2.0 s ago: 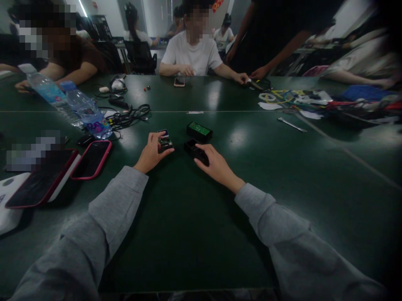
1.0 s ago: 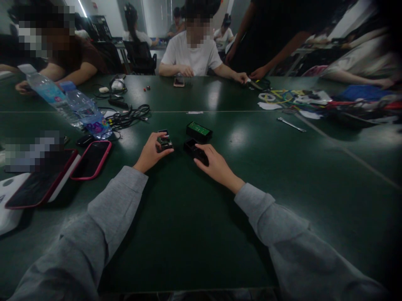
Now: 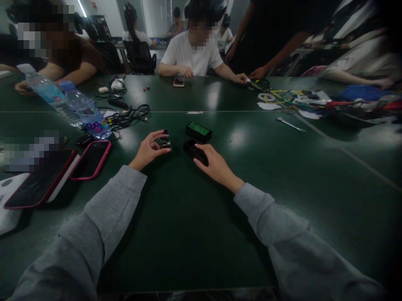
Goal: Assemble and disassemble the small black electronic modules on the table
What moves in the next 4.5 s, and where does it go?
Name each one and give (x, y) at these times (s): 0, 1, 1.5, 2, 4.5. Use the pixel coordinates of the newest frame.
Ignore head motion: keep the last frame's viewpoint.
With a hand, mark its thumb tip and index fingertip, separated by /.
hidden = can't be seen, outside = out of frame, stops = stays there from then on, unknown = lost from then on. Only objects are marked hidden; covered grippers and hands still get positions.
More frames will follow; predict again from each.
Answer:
green circuit board with small screen: (163, 141) (163, 141) (164, 140) (164, 140) (174, 151)
left hand: (169, 151)/(164, 132) (168, 151)/(165, 134) (169, 150)/(166, 135) (169, 150)/(166, 135) (171, 146)/(173, 142)
right hand: (196, 161)/(196, 145) (196, 161)/(195, 145) (196, 161)/(195, 145) (201, 153)/(200, 142) (304, 177)/(328, 154)

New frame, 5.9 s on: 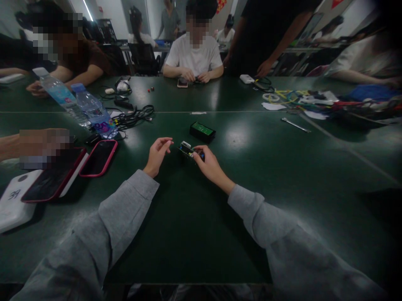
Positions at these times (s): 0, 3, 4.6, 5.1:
black plastic module case: (202, 134) (202, 134) (202, 135) (198, 141)
green circuit board with small screen: (202, 129) (202, 129) (202, 130) (197, 136)
black plastic module case: hidden (279, 180) (185, 150) (184, 149)
green circuit board with small screen: hidden (280, 174) (184, 145) (184, 144)
left hand: (170, 142)/(171, 140) (175, 144)/(176, 143) (155, 126)/(151, 114) (192, 159)/(180, 134)
right hand: (194, 155)/(194, 149) (281, 189)/(279, 166) (207, 147)/(204, 137) (204, 151)/(198, 146)

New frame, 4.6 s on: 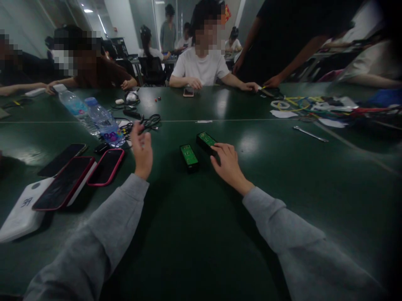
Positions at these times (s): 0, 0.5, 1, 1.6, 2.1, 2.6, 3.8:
black plastic module case: (207, 145) (204, 151) (198, 156) stops
green circuit board with small screen: (208, 140) (203, 146) (198, 151) stops
left hand: (160, 137)/(157, 125) (197, 171)/(185, 145) (194, 171)/(184, 144) (190, 169)/(187, 146) (190, 168)/(186, 146) (192, 172)/(189, 147) (190, 172)/(187, 145)
right hand: (213, 157)/(210, 148) (210, 162)/(203, 157) (207, 167)/(200, 163) (209, 166)/(204, 154) (201, 173)/(195, 158) (201, 174)/(194, 158) (202, 171)/(203, 150)

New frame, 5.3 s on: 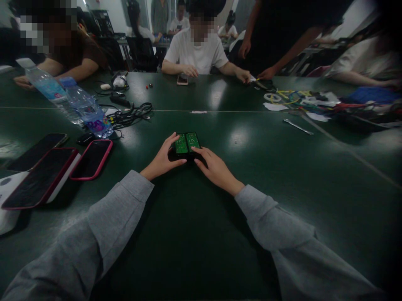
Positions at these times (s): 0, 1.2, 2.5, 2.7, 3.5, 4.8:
black plastic module case: (194, 147) (204, 143) (211, 140) (212, 141) (200, 142) (229, 139)
green circuit board with small screen: (193, 141) (204, 138) (208, 144) hidden hidden (203, 140)
right hand: (197, 161)/(193, 148) (206, 153)/(207, 145) (214, 149)/(221, 138) (216, 152)/(219, 138) (200, 156)/(201, 140) (205, 152)/(203, 137)

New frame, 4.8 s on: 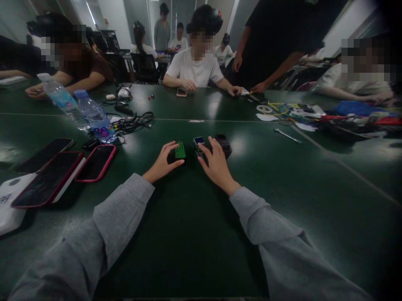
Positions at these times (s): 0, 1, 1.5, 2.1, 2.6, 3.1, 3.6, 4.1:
green circuit board with small screen: (200, 146) (209, 144) stops
black plastic module case: (179, 154) (180, 154) (182, 156) (180, 152) (181, 154) (182, 152) (191, 150) (191, 149)
left hand: (183, 162)/(180, 146) (178, 153)/(179, 147) (179, 154)/(181, 147) (181, 164)/(177, 145) (178, 162)/(175, 144) (179, 161)/(174, 145) (174, 159)/(174, 146) (170, 156)/(173, 147)
right hand: (202, 158)/(200, 144) (204, 156)/(200, 148) (180, 169)/(187, 150) (186, 167)/(184, 147) (179, 168)/(181, 149) (183, 164)/(184, 148) (191, 159)/(194, 144) (191, 159)/(194, 145)

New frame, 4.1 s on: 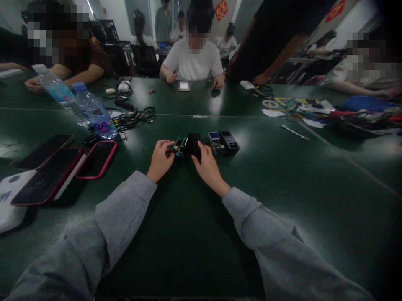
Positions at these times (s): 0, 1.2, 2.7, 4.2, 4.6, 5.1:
right hand: (194, 156)/(197, 141) (194, 156)/(197, 142) (198, 155)/(193, 148) (198, 156)/(192, 147) (212, 149)/(210, 140) (210, 149)/(206, 141)

